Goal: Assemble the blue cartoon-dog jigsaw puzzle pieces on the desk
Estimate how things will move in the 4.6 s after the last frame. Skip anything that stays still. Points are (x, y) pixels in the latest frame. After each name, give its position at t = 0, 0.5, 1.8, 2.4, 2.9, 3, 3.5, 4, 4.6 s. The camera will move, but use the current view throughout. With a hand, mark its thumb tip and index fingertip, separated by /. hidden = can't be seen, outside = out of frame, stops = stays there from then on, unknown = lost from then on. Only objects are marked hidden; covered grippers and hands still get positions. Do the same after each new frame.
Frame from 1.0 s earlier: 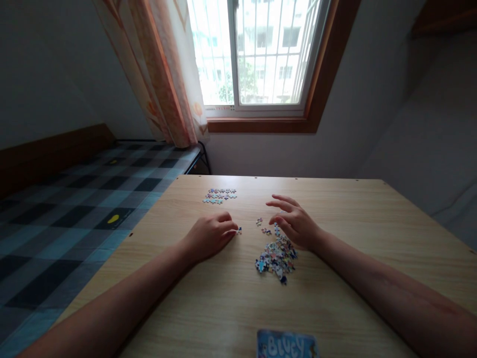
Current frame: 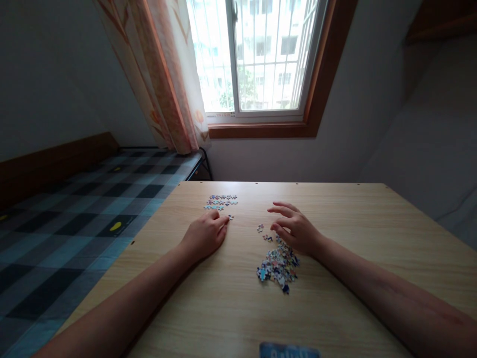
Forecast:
white and dark blue puzzle piece: (230, 217) (227, 209) stops
pale blue and white puzzle piece: hidden hidden hidden hidden hidden hidden (287, 243) (255, 250) (235, 262)
left hand: (226, 226)/(228, 224) (229, 222)/(227, 214) (229, 221)/(228, 212) (228, 221)/(227, 211) (226, 222)/(226, 212) (226, 222)/(226, 212) (226, 222)/(226, 214) (229, 225)/(231, 222) (234, 268)/(235, 264)
right hand: (275, 227)/(273, 233) (272, 227)/(273, 233) (272, 227)/(272, 234) (272, 226)/(272, 233) (283, 236)/(282, 239) (289, 244)/(283, 245) (293, 247)/(288, 246) (264, 240)/(263, 243) (291, 208)/(285, 208)

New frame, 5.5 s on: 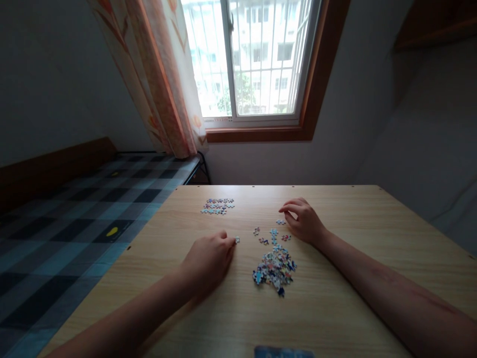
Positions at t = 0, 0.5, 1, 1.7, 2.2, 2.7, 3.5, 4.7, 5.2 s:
pale blue and white puzzle piece: (237, 241) (234, 236) (233, 222) (235, 217) (236, 214) (229, 212) stops
left hand: (234, 247)/(233, 253) (229, 239)/(233, 240) (229, 234)/(233, 224) (241, 229)/(237, 226) (238, 227)/(234, 216) (236, 224)/(231, 213) (237, 223)/(231, 214) (254, 265)/(237, 261) (256, 268)/(238, 263)
right hand: (287, 212)/(279, 214) (286, 213)/(279, 215) (285, 214)/(277, 217) (284, 213)/(278, 217) (284, 214)/(277, 217) (285, 214)/(278, 217) (284, 214)/(277, 217) (273, 241)/(265, 225) (276, 234)/(267, 214)

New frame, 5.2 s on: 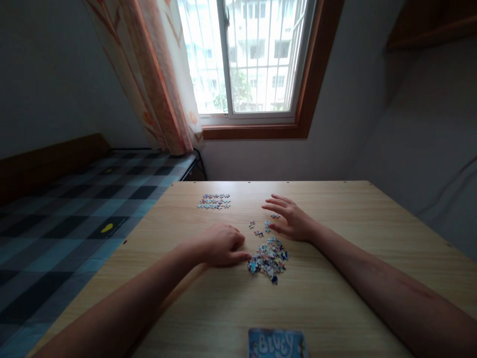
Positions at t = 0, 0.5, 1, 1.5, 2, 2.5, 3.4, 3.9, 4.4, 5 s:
bright turquoise puzzle piece: (253, 266) (253, 266) (254, 263) hidden hidden hidden hidden hidden hidden (246, 251)
left hand: (250, 259)/(233, 255) (259, 276)/(245, 260) (256, 275)/(249, 264) (256, 259)/(248, 261) (256, 256)/(248, 261) (252, 244)/(244, 249) (254, 246)/(245, 249) (254, 246)/(245, 248) (252, 243)/(245, 246) (249, 237)/(241, 246)
right hand: (270, 228)/(262, 209) (271, 219)/(263, 206) (272, 216)/(266, 213) (272, 216)/(267, 216) (271, 216)/(267, 218) stops

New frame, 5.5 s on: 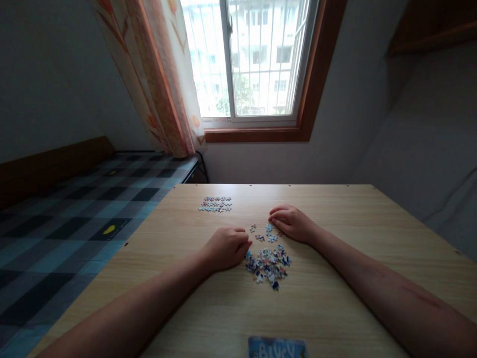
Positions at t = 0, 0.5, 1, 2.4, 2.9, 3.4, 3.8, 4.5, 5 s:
left hand: (250, 242)/(240, 252) (251, 243)/(240, 252) (252, 238)/(242, 250) (234, 242)/(238, 247) (236, 252)/(239, 257) (236, 255)/(238, 258) (236, 258)/(235, 260) (236, 256)/(236, 258) (238, 254)/(237, 259)

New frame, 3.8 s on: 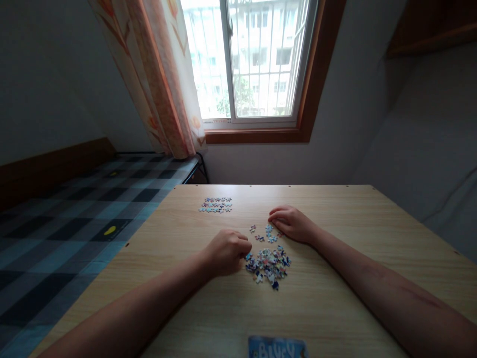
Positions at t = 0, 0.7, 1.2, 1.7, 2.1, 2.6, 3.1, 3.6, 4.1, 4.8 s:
bright turquoise puzzle piece: (248, 257) (248, 257) (248, 257) (248, 257) (248, 257) hidden hidden hidden (245, 246) (246, 246)
left hand: (236, 259)/(236, 260) (236, 256)/(237, 259) (238, 254)/(237, 260) (240, 255)/(238, 259) (236, 248)/(240, 251) (250, 247)/(253, 244) (248, 242)/(252, 241) (248, 243)/(252, 240) (242, 233)/(247, 232) (238, 241)/(252, 233)
right hand: (274, 221)/(268, 224) (274, 221)/(269, 224) (274, 221)/(268, 224) (274, 221)/(268, 224) (273, 221)/(268, 224) (272, 229)/(266, 228) (279, 216)/(270, 218) (284, 219)/(275, 224) stops

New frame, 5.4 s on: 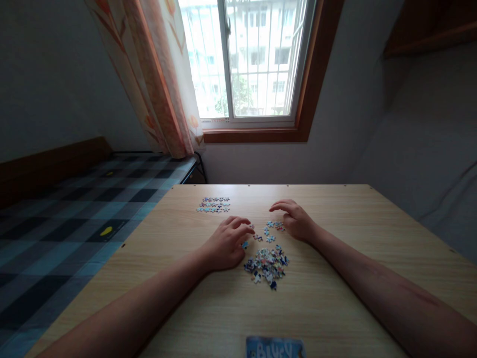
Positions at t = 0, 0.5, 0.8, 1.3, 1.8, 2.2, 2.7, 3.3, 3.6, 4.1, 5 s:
bright turquoise puzzle piece: (245, 245) (250, 241) (257, 236) stops
dark blue puzzle piece: hidden hidden hidden hidden (278, 248) (286, 243) (281, 230) stops
grey multicoloured puzzle piece: hidden hidden hidden hidden hidden hidden (253, 259) (249, 255) (245, 239) (203, 224) (198, 216)
left hand: (238, 248)/(255, 237) (239, 243)/(246, 247) (241, 241)/(255, 241) (254, 257)/(252, 252) (255, 260)/(253, 254) (248, 250)/(252, 249) (251, 264)/(257, 258) (250, 260)/(247, 255) (245, 238)/(246, 238) (203, 226)/(206, 224) (199, 217)/(198, 218)
right hand: (287, 217)/(270, 213) (284, 225)/(266, 216) (279, 226)/(264, 217) (270, 240)/(260, 215) (276, 249)/(261, 215) (281, 240)/(268, 212) (276, 221)/(267, 213) (275, 221)/(268, 214) (275, 222)/(268, 215) stops

